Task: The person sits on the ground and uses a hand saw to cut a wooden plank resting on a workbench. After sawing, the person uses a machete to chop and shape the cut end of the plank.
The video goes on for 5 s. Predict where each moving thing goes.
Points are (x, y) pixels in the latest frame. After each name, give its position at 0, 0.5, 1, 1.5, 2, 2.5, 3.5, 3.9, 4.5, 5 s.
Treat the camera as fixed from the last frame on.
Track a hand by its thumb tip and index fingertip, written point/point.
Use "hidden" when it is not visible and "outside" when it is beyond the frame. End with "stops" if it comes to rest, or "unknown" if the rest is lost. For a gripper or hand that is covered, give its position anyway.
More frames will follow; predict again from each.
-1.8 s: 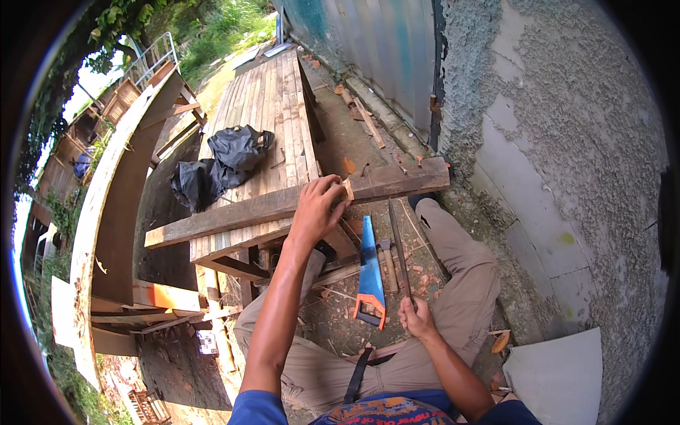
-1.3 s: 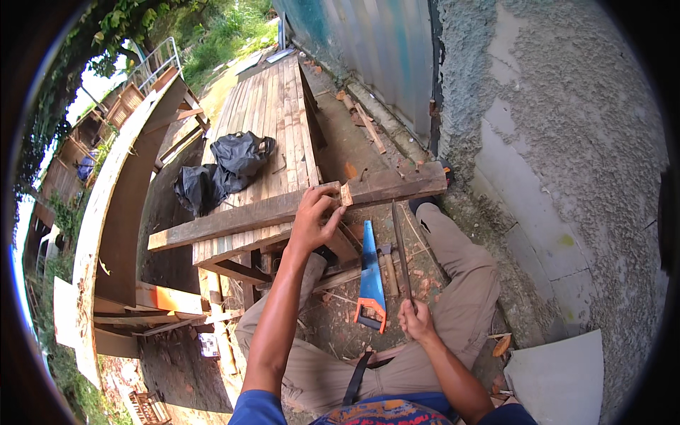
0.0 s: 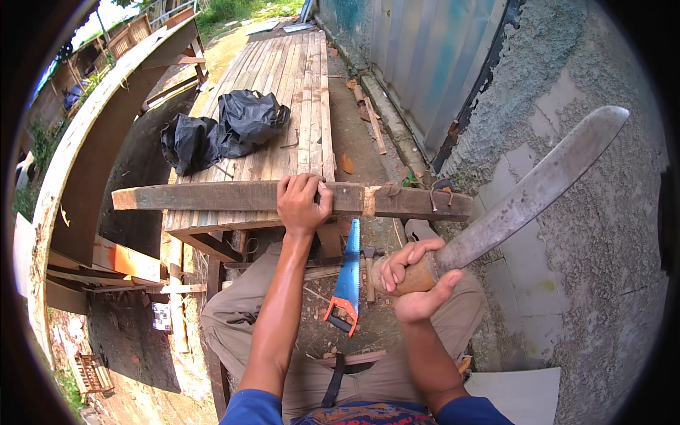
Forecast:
long wooden plank: (287, 197) (288, 196) (288, 195) (293, 190) (293, 188) (292, 188) (286, 188) (287, 187) (286, 185) (296, 185)
machete: (510, 212) (530, 218) (455, 198) (378, 234) (369, 231) (399, 213) (468, 189) (376, 214) (363, 255) (364, 297)
left hand: (321, 185)/(321, 181) (322, 183)/(322, 181) (321, 182)/(321, 182) (324, 175)/(320, 178) (325, 169)/(319, 173) (329, 170)/(322, 173) (324, 168)/(317, 172) (323, 167)/(317, 171) (323, 166)/(317, 170) (368, 211)/(369, 201)
right hand: (465, 274)/(410, 255) (497, 267)/(430, 254) (445, 252)/(400, 262) (359, 274)/(359, 288) (347, 265)/(355, 279) (362, 247)/(366, 260) (385, 242)/(388, 254) (355, 254)/(361, 272) (348, 301)/(352, 310) (358, 310)/(361, 326)

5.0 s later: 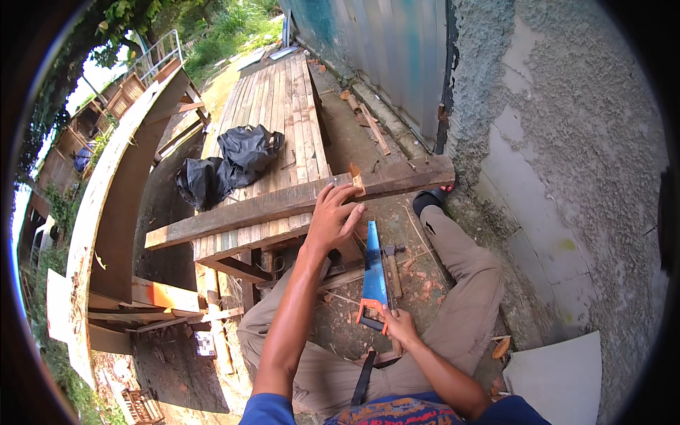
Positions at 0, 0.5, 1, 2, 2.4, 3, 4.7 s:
machete: (387, 292) (389, 286) (377, 223) (376, 196) (373, 201) (375, 201) (370, 217)
left hand: (363, 209)/(363, 200) (322, 171)/(316, 182) (320, 174)/(317, 180) (321, 174)/(319, 179) (324, 170)/(321, 178) (320, 173)/(319, 182) (319, 177)/(318, 186)
right hand: (383, 306)/(389, 322) (393, 316)/(392, 317) (378, 258)/(382, 248) (373, 217)/(376, 224) (374, 216)/(376, 223) (380, 218)/(380, 229) (368, 243)/(377, 245)

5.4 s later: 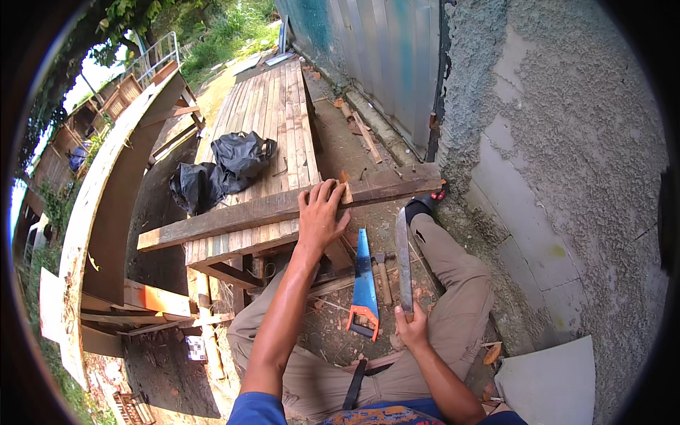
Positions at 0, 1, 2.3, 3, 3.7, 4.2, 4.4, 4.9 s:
long wooden plank: (285, 206) (281, 206) (272, 215) stops
machete: (405, 271) (403, 276) (378, 224) (360, 222) (366, 206) (360, 216) (391, 173) (365, 212)
left hand: (345, 210)/(342, 187) (313, 190)/(298, 189) (307, 188)/(293, 196) (304, 191)/(294, 198) (304, 187)/(293, 196) (301, 185)/(292, 192) (301, 189)/(292, 200) (300, 188)/(292, 198)
right hand: (397, 308)/(398, 310) (393, 305)/(397, 307) (369, 264)/(371, 255) (358, 249)/(359, 246) (358, 241)/(360, 239) (358, 247)/(362, 245) (370, 227)/(374, 220) (359, 245)/(364, 244)

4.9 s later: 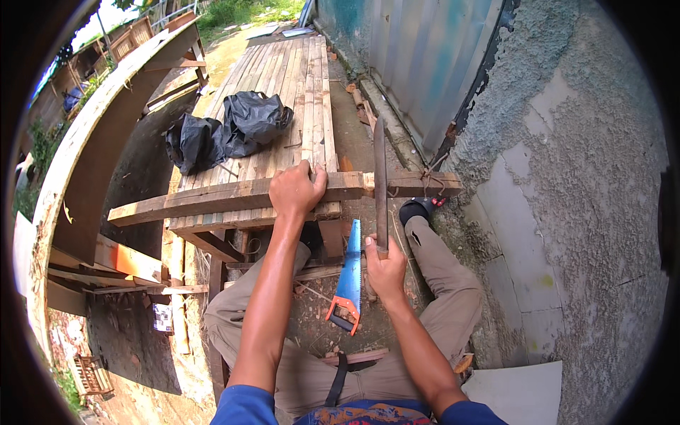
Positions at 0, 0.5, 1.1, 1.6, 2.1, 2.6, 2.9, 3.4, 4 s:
machete: (381, 207) (374, 205) (383, 209) (403, 185) (479, 171) (455, 182) (382, 211) (516, 165) (509, 165)
right hand: (369, 240)/(373, 239) (360, 237)/(364, 239) (367, 242)/(372, 243) (381, 224)/(383, 228) (409, 212)/(407, 217) (390, 230)/(389, 235) (362, 241)/(367, 244) (405, 205)/(403, 215) (398, 205)/(398, 209)

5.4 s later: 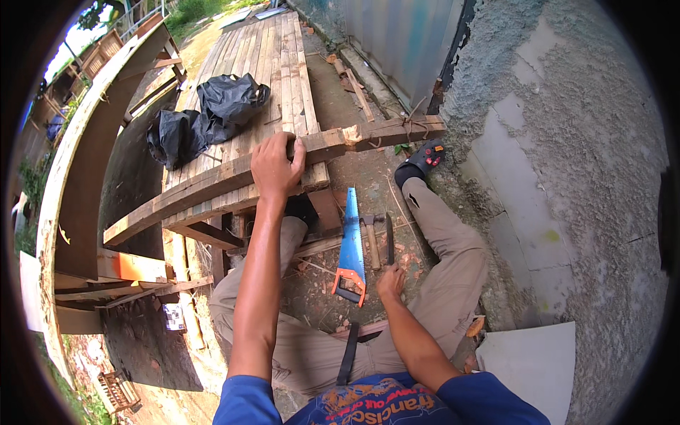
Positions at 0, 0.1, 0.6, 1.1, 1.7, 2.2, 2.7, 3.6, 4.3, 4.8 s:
machete: (390, 250) (387, 239) (359, 282) (359, 282) (359, 282) (359, 282) (359, 282) (389, 255) (385, 240) (438, 199)
wooden-handled hammer: (373, 241) (373, 241) (367, 235) (312, 278) (182, 397) outside outside hidden hidden hidden
left hand: (296, 143)/(291, 137) (298, 184)/(296, 165) (325, 270)/(325, 265) (335, 258)/(331, 248) (221, 361)/(224, 357) outside/(258, 424) (240, 407)/(239, 402) (321, 274)/(323, 274) (278, 185)/(278, 179) (298, 141)/(272, 146)
right hand: (383, 273)/(395, 263) (372, 269)/(385, 254) (374, 253)/(383, 254) (375, 261)/(376, 274) (215, 349)/(231, 358) (244, 361)/(253, 355) (230, 369)/(238, 367) (378, 276)/(395, 269) (370, 258)/(374, 262) (399, 240)/(396, 248)

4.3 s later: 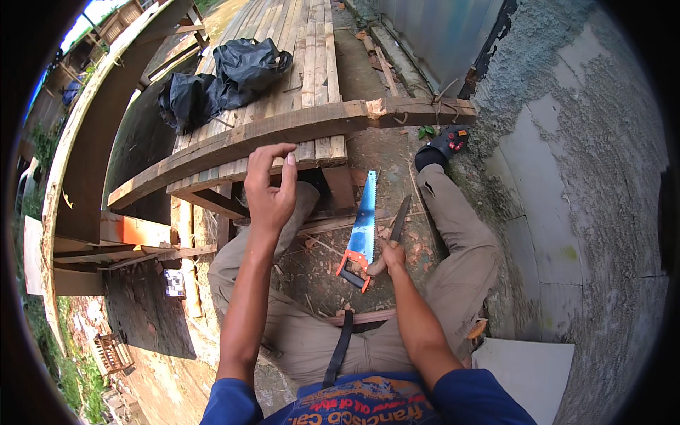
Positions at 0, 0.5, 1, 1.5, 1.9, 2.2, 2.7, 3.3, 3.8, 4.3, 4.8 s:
machete: (398, 226) (464, 193) (500, 106) (442, 99) (389, 131) (520, 107) (457, 88) (454, 91) (387, 138) (378, 142) (400, 121)
left hand: (291, 156)/(291, 149) (318, 111)/(289, 114) (305, 108)/(292, 116) (306, 107)/(294, 115) (306, 107)/(294, 114) (303, 109)/(292, 116) (304, 110)/(293, 118) (305, 109)/(292, 115) (305, 109)/(294, 116) (305, 106)/(295, 113) (309, 108)/(298, 112)
right hand: (381, 242)/(384, 247) (416, 230)/(411, 238) (431, 134)/(421, 158) (404, 145)/(403, 168) (371, 171)/(379, 186) (438, 131)/(432, 149) (407, 144)/(406, 162) (397, 149)/(398, 171) (371, 183)/(376, 203) (364, 188)/(371, 204) (382, 161)/(385, 175)

